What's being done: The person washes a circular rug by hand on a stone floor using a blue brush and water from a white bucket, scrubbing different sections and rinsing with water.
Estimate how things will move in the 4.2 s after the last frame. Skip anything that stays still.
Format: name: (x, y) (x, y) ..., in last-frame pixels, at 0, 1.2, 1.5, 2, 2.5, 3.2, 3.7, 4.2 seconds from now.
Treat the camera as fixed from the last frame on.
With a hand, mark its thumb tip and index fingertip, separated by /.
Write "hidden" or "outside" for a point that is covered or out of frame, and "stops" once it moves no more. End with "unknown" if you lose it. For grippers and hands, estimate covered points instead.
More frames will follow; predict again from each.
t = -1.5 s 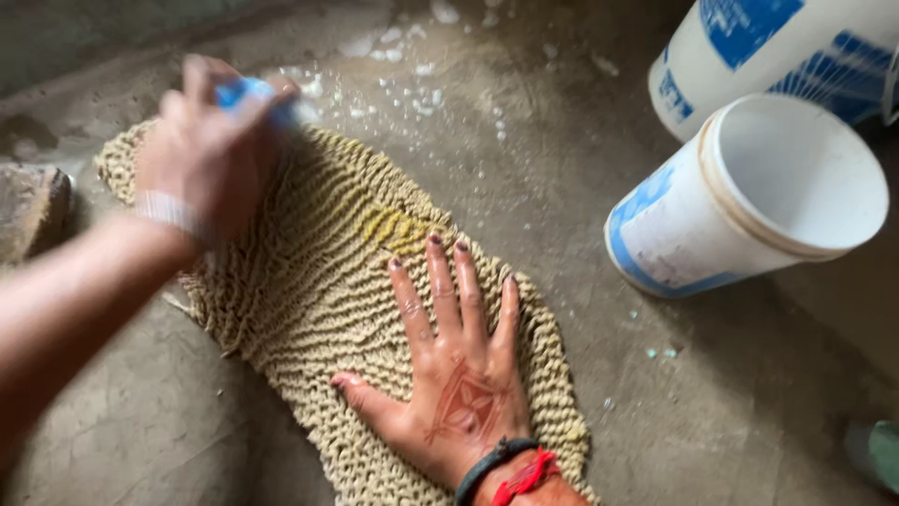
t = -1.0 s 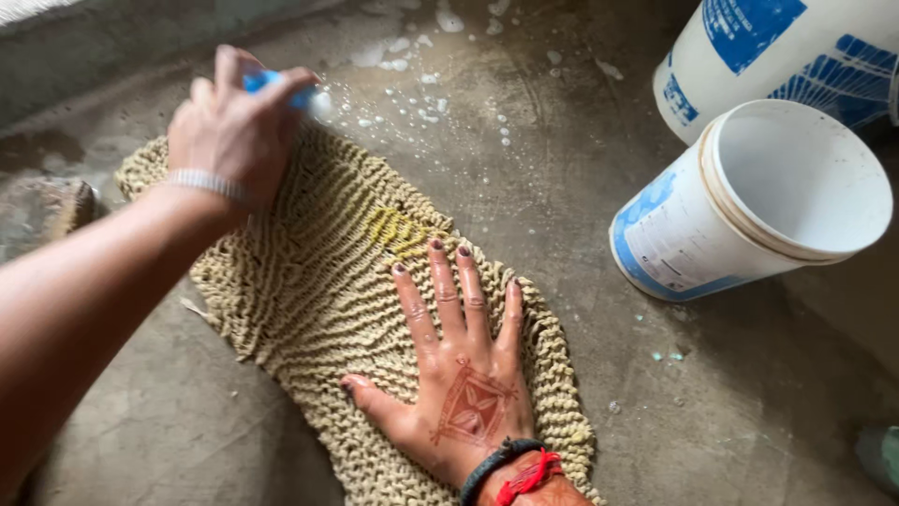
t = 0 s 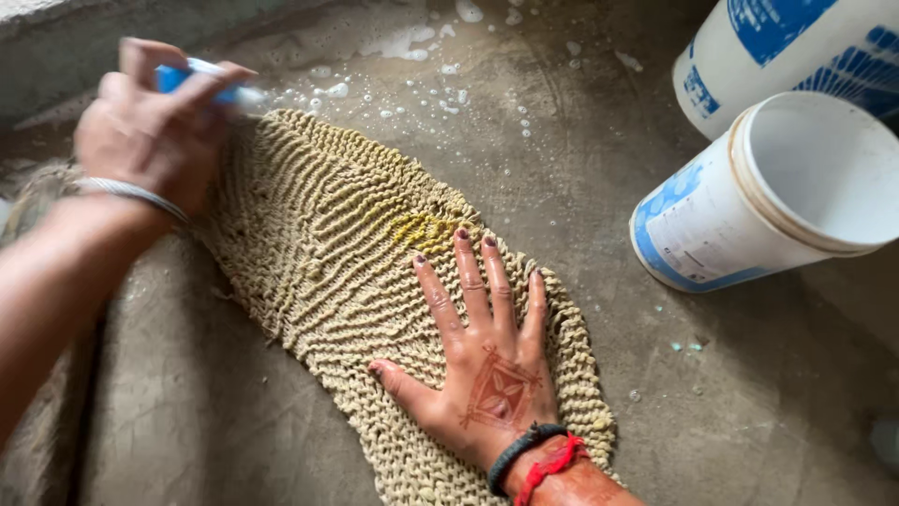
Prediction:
blue scrub brush: (180, 110) (267, 179) (391, 253) (421, 283) (370, 279) (328, 180) (327, 130) (348, 103)
beige knitted rug: (391, 281) (394, 278) (392, 274) (399, 265) (403, 264) (417, 310) (420, 273) (421, 264)
left hand: (250, 127)/(251, 100) (296, 195)/(331, 172) (353, 226)/(428, 200) (414, 237)/(427, 204) (353, 254)/(416, 213) (381, 167)/(401, 147) (370, 139)/(372, 111) (395, 98)/(415, 84)
right hand: (382, 368)/(430, 255) (381, 365)/(430, 250) (386, 367)/(433, 249) (382, 371)/(417, 260) (384, 360)/(430, 247) (397, 353)/(448, 269) (397, 391)/(466, 296) (395, 385)/(466, 278)

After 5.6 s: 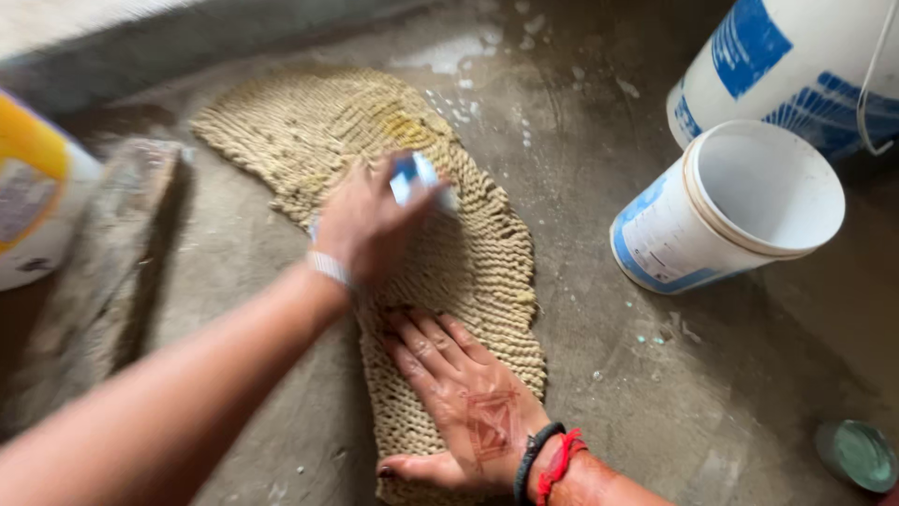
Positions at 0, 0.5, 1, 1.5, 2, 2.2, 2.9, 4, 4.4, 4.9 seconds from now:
blue scrub brush: (391, 200) (419, 242) (377, 189) (382, 217) (246, 234) (158, 289) (169, 305) stops
beige knitted rug: (414, 246) (410, 241) (411, 254) (385, 227) (389, 209) (398, 225) (396, 227) (418, 222) (433, 218) (425, 308)
left hand: (407, 210)/(448, 188) (429, 234)/(473, 223) (416, 185)/(433, 158) (420, 223)/(384, 158) (296, 218)/(274, 171) (260, 221)/(239, 208) (272, 134)/(252, 121) (468, 285)/(452, 224) (410, 285)/(362, 236) (402, 234)/(340, 220)
right hand: (385, 467)/(401, 338) (386, 484)/(391, 356) (380, 461)/(385, 348) (450, 215)/(437, 192) (405, 292)/(429, 212) (386, 387)/(405, 310) (449, 313)/(439, 332) (501, 355)/(522, 298) (528, 393)/(516, 350) (431, 391)/(444, 389)

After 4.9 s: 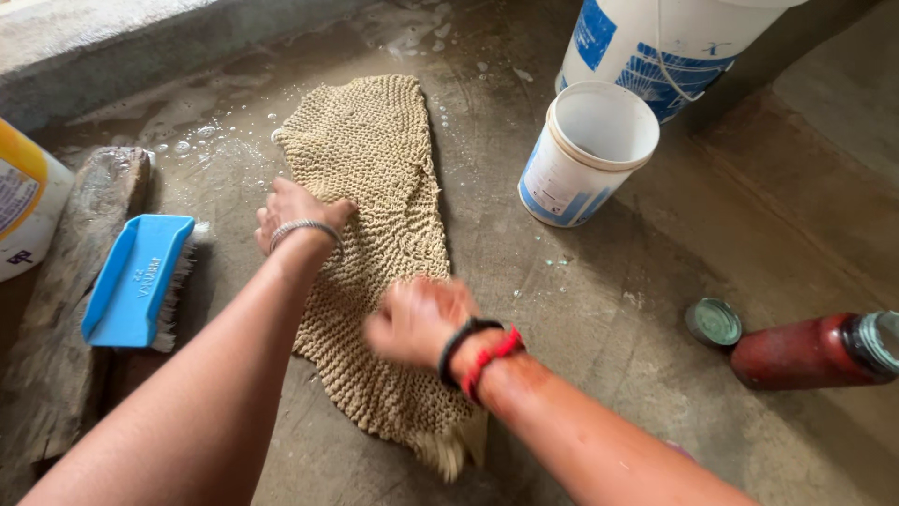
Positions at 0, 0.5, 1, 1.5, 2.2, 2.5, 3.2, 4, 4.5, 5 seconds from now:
blue scrub brush: (142, 281) (142, 281) (142, 281) (142, 281) (268, 236) (380, 257) (400, 265) (324, 174) (405, 253) (370, 188)
beige knitted rug: (377, 260) (381, 262) (376, 237) (366, 221) (380, 205) (388, 213) (347, 166) (346, 182) (340, 177) (346, 171)
left hand: (351, 203)/(295, 199) (362, 183)/(309, 167) (277, 143)/(239, 117) (285, 183)/(249, 143) (297, 242)/(285, 197) (383, 263)/(414, 223) (362, 254)/(384, 218) (322, 209)/(349, 188) (380, 222)/(393, 201) (401, 175)/(401, 144)
right hand: (386, 317)/(398, 321) (374, 232)/(387, 185) (343, 157)/(362, 110) (362, 193)/(380, 144) (450, 362)/(446, 306) (478, 384)/(459, 346) (407, 368)/(410, 305) (399, 390)/(403, 315) (398, 388)/(398, 315) (408, 357)/(395, 312)

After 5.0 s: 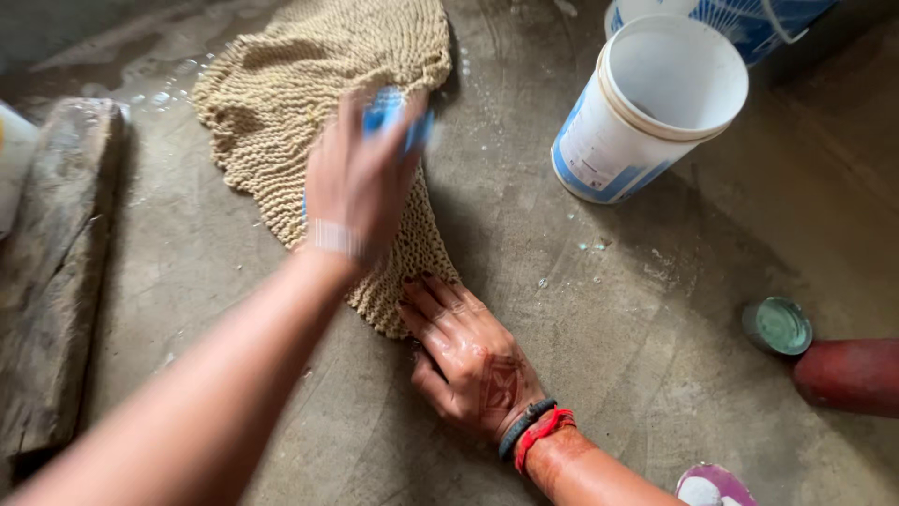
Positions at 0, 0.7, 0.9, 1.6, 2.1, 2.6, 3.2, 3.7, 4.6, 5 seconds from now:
blue scrub brush: (377, 152) (308, 162) (365, 256) (233, 161) (278, 223) (200, 108) (346, 227) (274, 107) (363, 184) (314, 107)
beige knitted rug: (344, 134) (348, 159) (329, 124) (321, 124) (350, 217) (339, 191) (337, 172) (343, 188) (331, 183) (321, 195)
left hand: (414, 135)/(415, 95) (340, 142)/(329, 110) (374, 230)/(373, 195) (262, 150)/(245, 110) (316, 184)/(312, 171) (241, 132)/(257, 91) (314, 196)/(346, 162) (316, 110)/(311, 74) (356, 157)/(365, 128) (330, 66)/(317, 36)
right hand: (421, 360)/(406, 307) (429, 300)/(389, 256) (406, 275)/(400, 254) (370, 281)/(340, 252) (375, 317)/(396, 312) (343, 338)/(348, 263) (343, 349)/(349, 258) (361, 362)/(361, 269) (371, 285)/(401, 212) (364, 299)/(394, 219)

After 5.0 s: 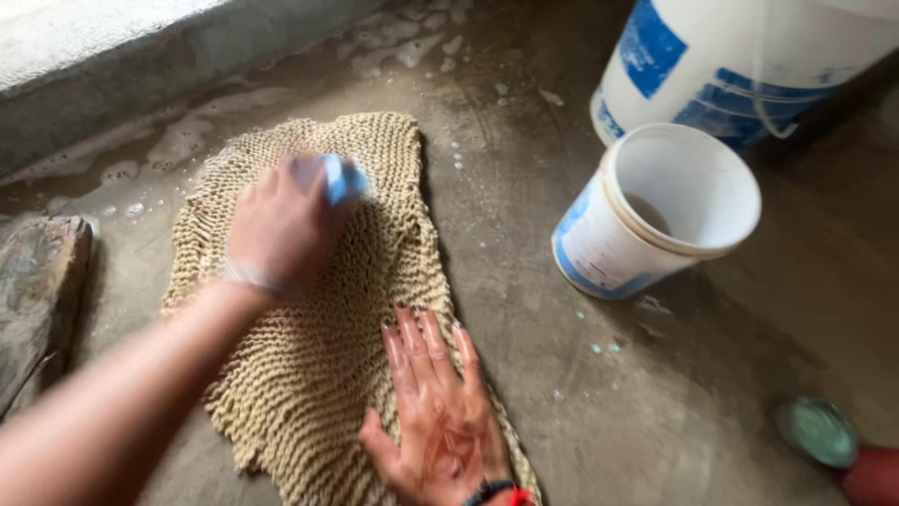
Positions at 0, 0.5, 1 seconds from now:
blue scrub brush: (312, 204) (376, 314) (347, 232)
beige knitted rug: (323, 302) (309, 334) (308, 315)
left hand: (329, 166)/(316, 139) (361, 299)/(379, 269) (339, 215)/(356, 190)
right hand: (372, 412)/(400, 321) (366, 365)/(384, 297) (372, 367)/(393, 293)

